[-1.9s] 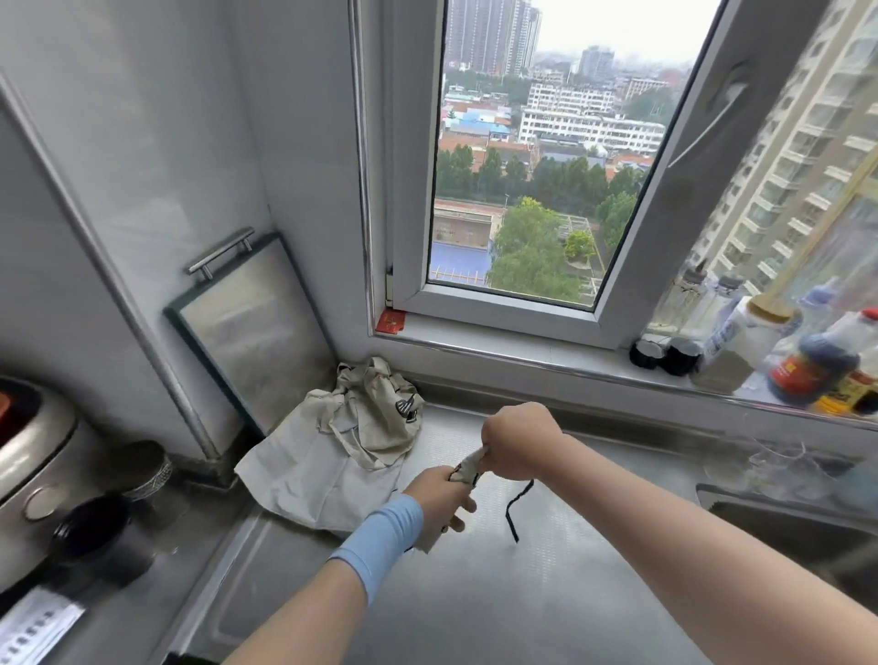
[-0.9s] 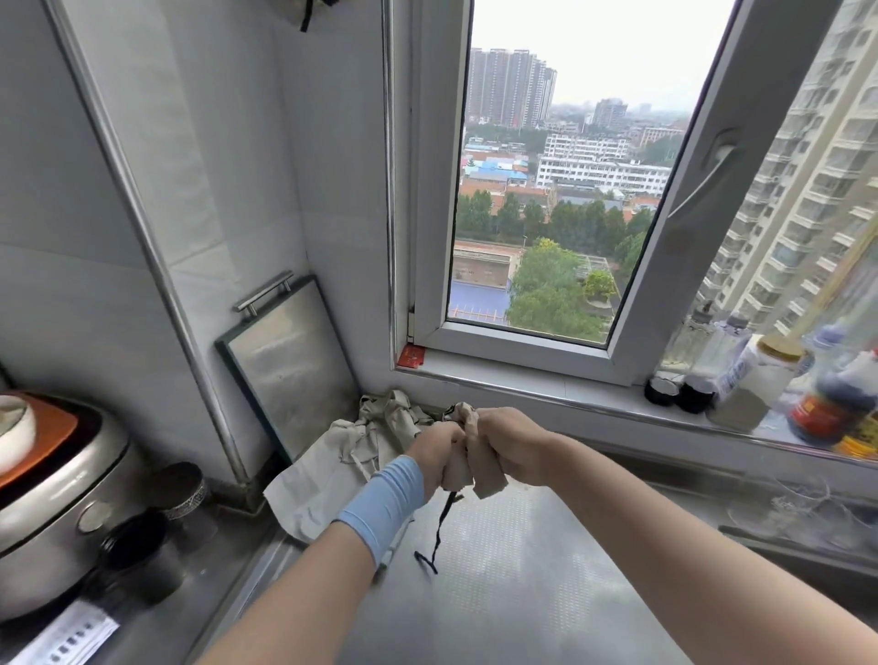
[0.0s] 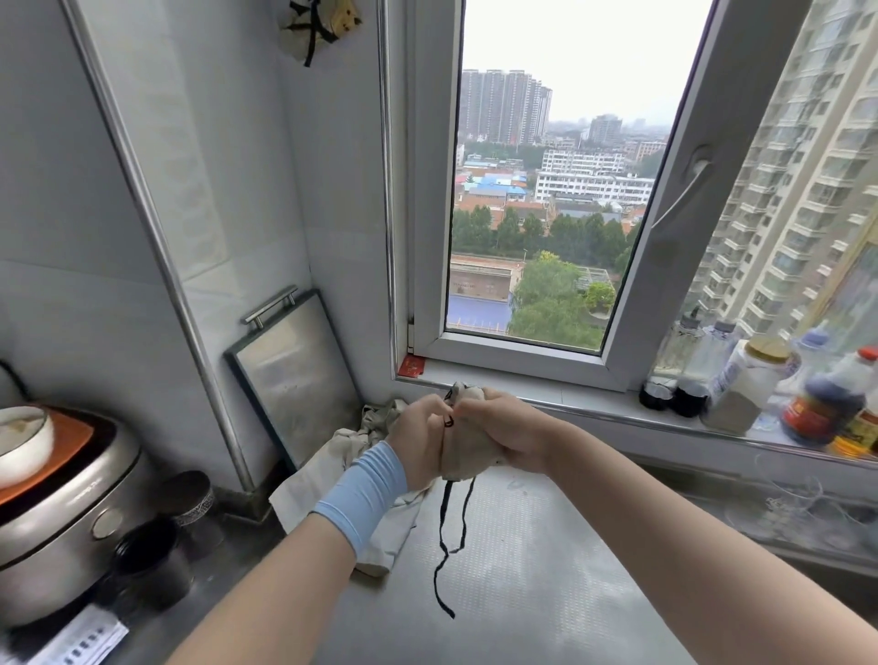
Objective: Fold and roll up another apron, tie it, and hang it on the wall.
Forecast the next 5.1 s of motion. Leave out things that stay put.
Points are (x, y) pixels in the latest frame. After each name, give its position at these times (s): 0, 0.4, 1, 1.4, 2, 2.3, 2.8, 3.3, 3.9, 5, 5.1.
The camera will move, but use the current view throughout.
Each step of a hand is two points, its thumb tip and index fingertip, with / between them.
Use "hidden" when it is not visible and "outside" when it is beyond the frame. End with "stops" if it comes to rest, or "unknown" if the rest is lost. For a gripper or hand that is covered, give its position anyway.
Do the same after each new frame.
rolled beige apron with black ties: (464, 437) (477, 417) (479, 425) (461, 402) (470, 429) (480, 451) (455, 416) (467, 469) (447, 459) (455, 554) (462, 560)
left hand: (464, 416)/(479, 418) (495, 457)/(508, 410) (495, 457)/(513, 430) (473, 413)/(479, 413) (463, 449)/(471, 444) (489, 428)/(486, 449) (446, 394)/(476, 418) (471, 447)/(466, 465) (433, 436)/(444, 453) (456, 530)/(453, 549) (462, 531)/(466, 546)
right hand: (449, 417)/(452, 415) (490, 408)/(482, 388) (471, 387)/(469, 398) (464, 382)/(455, 402) (472, 389)/(465, 398) (456, 409)/(456, 413) (445, 483)/(419, 487) (485, 426)/(493, 440) (468, 477)/(466, 493) (455, 552)/(456, 533) (468, 545)/(468, 540)

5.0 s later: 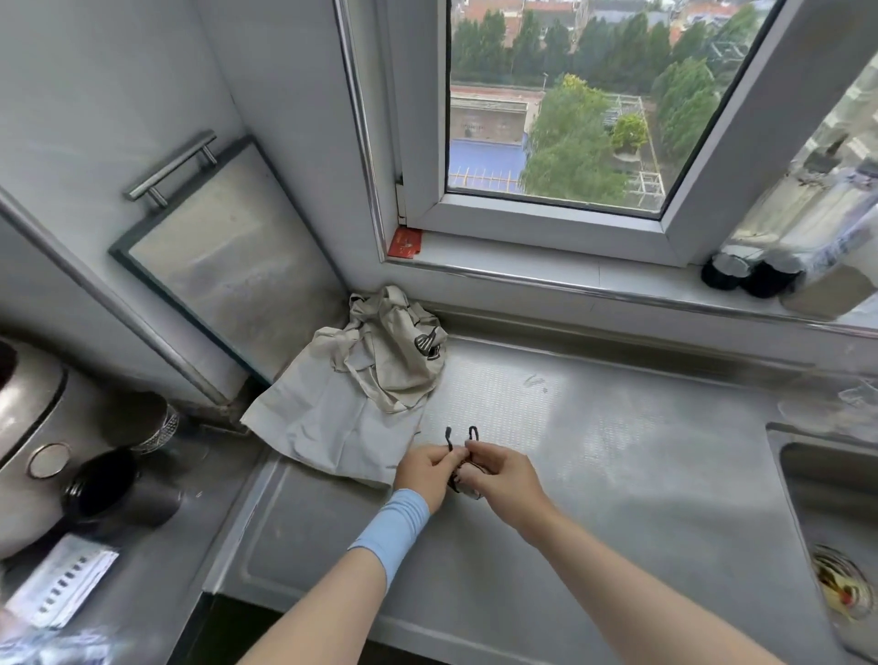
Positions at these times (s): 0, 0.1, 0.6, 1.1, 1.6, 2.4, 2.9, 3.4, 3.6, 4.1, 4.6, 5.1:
rolled beige apron with black ties: (464, 477) (472, 480) (498, 498) (498, 495) (488, 504) (491, 508) (490, 504) (474, 492) (472, 490) (465, 482) (475, 482) (476, 494)
left hand: (464, 450)/(461, 475) (471, 450)/(476, 468) (493, 467)/(485, 489) (497, 466)/(480, 485) (491, 486)/(493, 495) (492, 488)/(495, 490) (499, 483)/(487, 499) (441, 482)/(442, 499) (448, 494)/(450, 508) (444, 483)/(453, 494) (471, 495)/(467, 504) (466, 500)/(470, 514)
right hand: (463, 476)/(464, 451) (479, 464)/(478, 455) (515, 471)/(506, 476) (514, 467)/(502, 468) (484, 463)/(475, 462) (511, 486)/(514, 495) (488, 476)/(497, 491) (494, 477)/(501, 483) (497, 473)/(496, 477) (491, 452)/(487, 456) (485, 442)/(490, 436) (497, 483)/(501, 483)

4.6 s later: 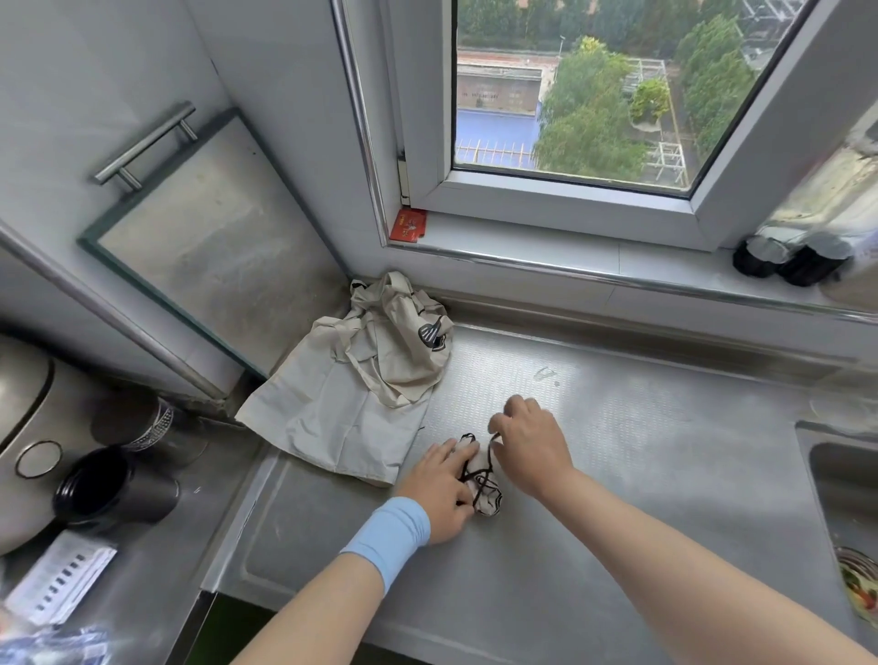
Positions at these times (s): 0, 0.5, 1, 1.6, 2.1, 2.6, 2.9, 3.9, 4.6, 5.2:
rolled beige apron with black ties: (480, 484) (482, 497) (483, 526) (490, 496) (508, 511) (512, 522) (519, 518) (534, 523) (529, 522) (530, 541)
left hand: (476, 498)/(472, 506) (471, 504)/(475, 518) (478, 507)/(479, 492) (495, 496)/(480, 474) (515, 512)/(494, 483) (483, 525)/(483, 539) (491, 495)/(469, 518) (532, 536)/(502, 524) (491, 516)/(487, 531) (541, 491)/(541, 502)
right hand: (491, 442)/(497, 435) (503, 484)/(508, 485) (509, 495)/(515, 501) (506, 495)/(510, 498) (522, 492)/(519, 507) (501, 489)/(517, 509) (518, 487)/(540, 506) (536, 519)/(546, 502) (548, 505)/(553, 510) (552, 514)/(551, 508)

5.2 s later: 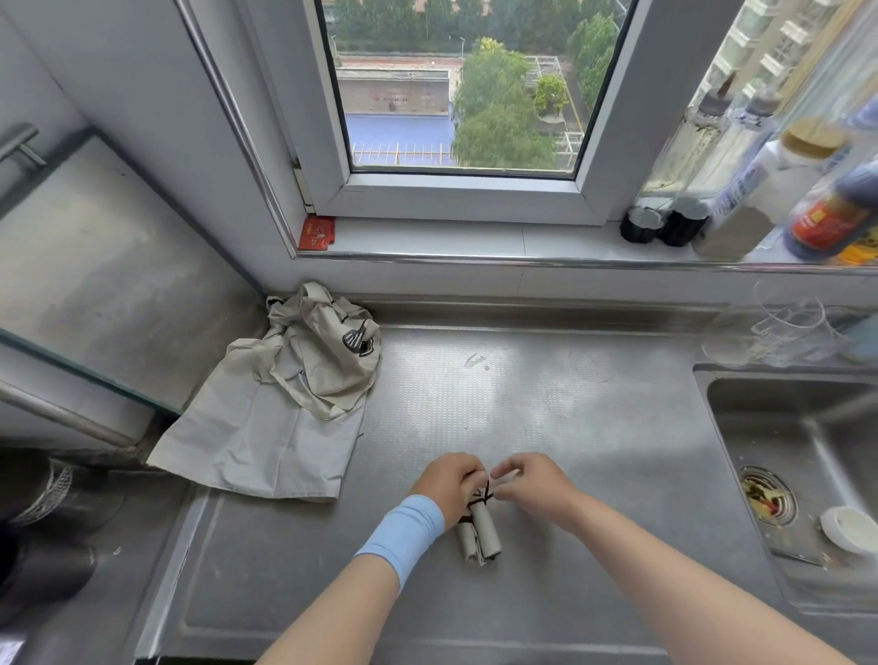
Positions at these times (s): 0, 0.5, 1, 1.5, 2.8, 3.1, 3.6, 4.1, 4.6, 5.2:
rolled beige apron with black ties: (477, 522) (484, 519) (466, 519) (460, 528) (482, 516) (490, 515) (498, 509) (496, 507) (497, 502) (497, 494)
left hand: (481, 472)/(483, 483) (476, 485)/(475, 487) (465, 487)/(458, 506) (452, 487)/(454, 494) (480, 488)/(476, 502) (499, 483)/(490, 483) (484, 499)/(495, 494) (488, 502)/(484, 518) (470, 490)/(478, 500) (460, 474)/(481, 477)
right hand: (494, 491)/(493, 486) (483, 484)/(489, 489) (463, 492)/(468, 482) (452, 491)/(453, 481) (503, 500)/(505, 510) (515, 457)/(511, 475) (498, 503)/(508, 506) (497, 520)/(489, 503) (498, 498)/(501, 502) (522, 479)/(523, 491)

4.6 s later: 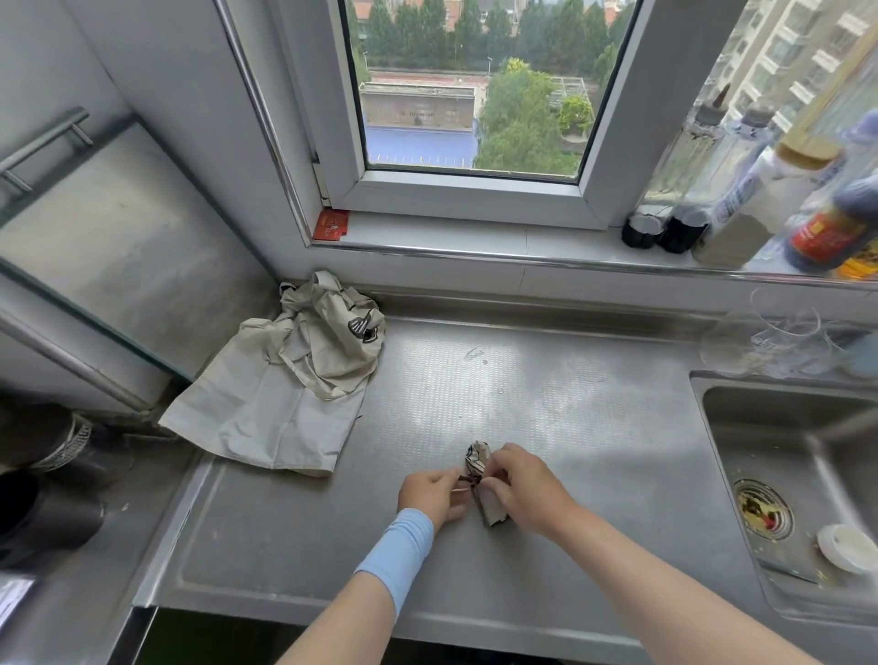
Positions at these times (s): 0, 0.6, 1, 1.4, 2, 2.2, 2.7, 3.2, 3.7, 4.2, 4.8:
rolled beige apron with black ties: (484, 485) (485, 478) (483, 481) (474, 483) (407, 422) (390, 365) (251, 162) outside hidden outside outside
left hand: (459, 474)/(467, 483) (451, 457)/(470, 461) (447, 464)/(464, 470) (444, 485)/(458, 483) (399, 411)/(395, 400) (383, 345)/(384, 328) (267, 212)/(242, 130) outside unknown
right hand: (486, 481)/(488, 485) (511, 466)/(510, 476) (511, 477)/(505, 485) (492, 466)/(492, 473) (435, 401)/(430, 400) (396, 311)/(385, 300) (252, 128)/(252, 132) outside unknown

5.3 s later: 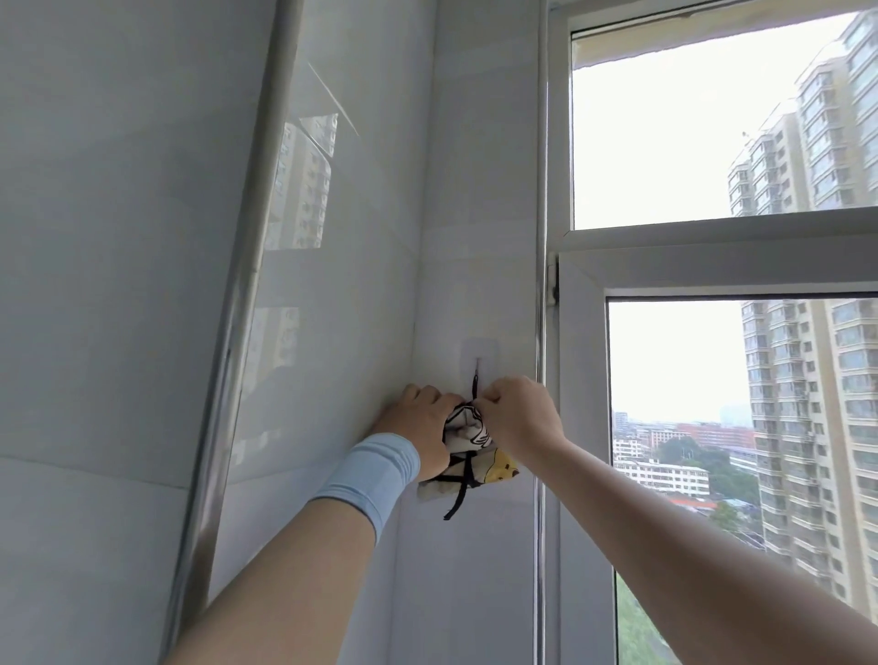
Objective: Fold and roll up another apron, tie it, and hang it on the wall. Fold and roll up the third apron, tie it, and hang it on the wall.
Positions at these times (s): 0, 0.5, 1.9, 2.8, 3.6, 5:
rolled beige apron with black ties: (464, 431) (477, 419) (475, 422) (477, 446) hidden hidden
left hand: (431, 440)/(462, 397) (444, 426)/(483, 366) (463, 376)/(467, 386) (466, 439)/(463, 436) outside unknown
right hand: (486, 402)/(495, 423) (483, 358)/(480, 379) (500, 384)/(495, 396) (498, 443)/(480, 430) outside unknown

